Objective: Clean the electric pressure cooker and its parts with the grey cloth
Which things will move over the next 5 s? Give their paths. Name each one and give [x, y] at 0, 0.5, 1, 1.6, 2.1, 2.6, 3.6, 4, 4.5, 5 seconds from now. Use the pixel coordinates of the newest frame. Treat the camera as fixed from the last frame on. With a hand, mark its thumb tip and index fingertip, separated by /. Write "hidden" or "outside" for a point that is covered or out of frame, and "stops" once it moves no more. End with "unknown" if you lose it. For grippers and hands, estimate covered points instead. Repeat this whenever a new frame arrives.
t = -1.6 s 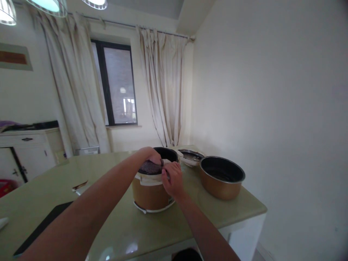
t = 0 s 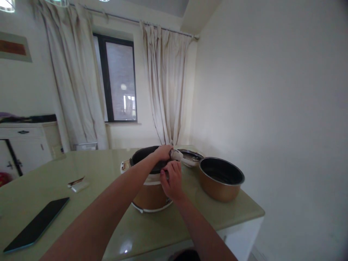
grey patterned cloth: [163, 163] [151, 163] [161, 165] [145, 151] [129, 169] [111, 189] [68, 196] stops
copper-coloured inner pot: [221, 179] [221, 179] [221, 179] [221, 179] [221, 179] [221, 179] [222, 177] [171, 130] [154, 146] [153, 153]
left hand: [170, 156]/[172, 154] [153, 157]/[153, 156] [165, 164]/[167, 163] [143, 142]/[146, 139] unknown
right hand: [163, 170]/[163, 173] [163, 171]/[162, 172] [163, 170]/[162, 172] [163, 171]/[162, 172] [164, 171]/[162, 172] [166, 171]/[162, 171] [227, 174]/[231, 178] [182, 137]/[188, 138] [161, 155]/[165, 152] [158, 166]/[162, 163]

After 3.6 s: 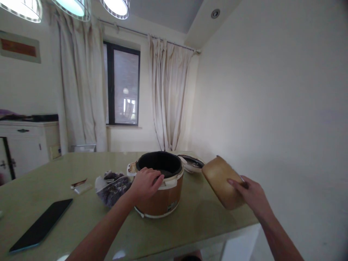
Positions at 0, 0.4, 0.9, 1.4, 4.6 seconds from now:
copper-coloured inner pot: [224, 183] [181, 137] [163, 151] [160, 158] [172, 165]
white pressure cooker lid: [192, 163] [192, 163] [192, 163] [192, 163] [159, 138]
left hand: [163, 176]/[160, 182] [146, 148]/[147, 139] [143, 139]/[141, 131] [145, 151]/[143, 145] [148, 120]/[145, 124]
right hand: [228, 180]/[232, 184] [190, 144]/[195, 145] [169, 160]/[172, 157] [164, 170]/[168, 168] [198, 148]/[186, 149]

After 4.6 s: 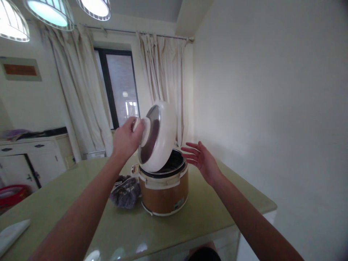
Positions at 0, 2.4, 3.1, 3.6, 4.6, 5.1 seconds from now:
white pressure cooker lid: [157, 136] [161, 162] stops
right hand: [198, 141]/[186, 144] [156, 149]/[158, 144] [157, 148]/[157, 143] [157, 146]/[161, 146] [153, 148]/[154, 145] [153, 149]/[153, 147]

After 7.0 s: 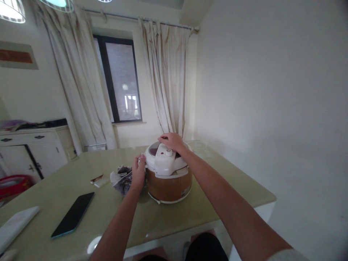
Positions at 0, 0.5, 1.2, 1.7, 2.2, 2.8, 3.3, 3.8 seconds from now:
white pressure cooker lid: [167, 157] [167, 157] [167, 157] [168, 156] [170, 154] [171, 156] [199, 142] [199, 135]
brown pressure cooker body: [169, 184] [169, 184] [169, 184] [169, 184] [169, 184] [176, 182] [199, 161] [199, 152]
left hand: [143, 156]/[145, 158] [144, 156]/[145, 158] [145, 155]/[146, 157] [139, 157]/[146, 156] [153, 174]/[149, 165] [161, 183]/[157, 173] unknown
right hand: [158, 138]/[159, 139] [158, 138]/[160, 139] [157, 140]/[160, 139] [160, 142]/[159, 142] [184, 131]/[179, 130] [198, 160]/[191, 156] [216, 155]/[214, 155] [209, 166]/[207, 165]

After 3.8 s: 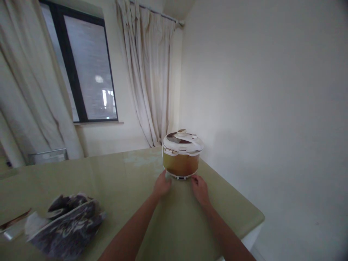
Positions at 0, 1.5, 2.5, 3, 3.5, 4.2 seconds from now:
white pressure cooker lid: [182, 141] [183, 143] [157, 168] [149, 175] [129, 172] [130, 173]
brown pressure cooker body: [181, 162] [183, 164] [156, 209] [146, 222] [130, 217] [128, 216]
left hand: [173, 178]/[167, 167] [178, 153]/[169, 147] [117, 215]/[111, 195] [109, 193]/[123, 185] [90, 203]/[105, 195] [91, 206]/[104, 190]
right hand: [193, 179]/[190, 177] [201, 151]/[196, 150] [183, 197]/[181, 170] [169, 217]/[176, 177] [150, 208]/[163, 184] [114, 154]/[130, 149]

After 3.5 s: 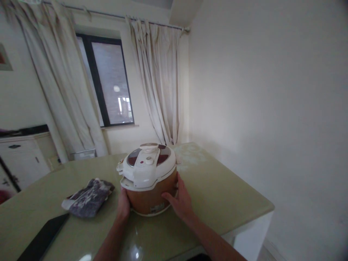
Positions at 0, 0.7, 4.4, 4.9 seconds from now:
grey patterned cloth: [89, 198] [89, 198] hidden [162, 144]
white pressure cooker lid: [148, 163] [150, 163] [166, 183] [166, 183]
brown pressure cooker body: [152, 196] [150, 195] [165, 229] [165, 229]
right hand: [166, 190]/[176, 173] [138, 148]/[148, 145] [169, 213]/[170, 193] [177, 130]/[178, 120]

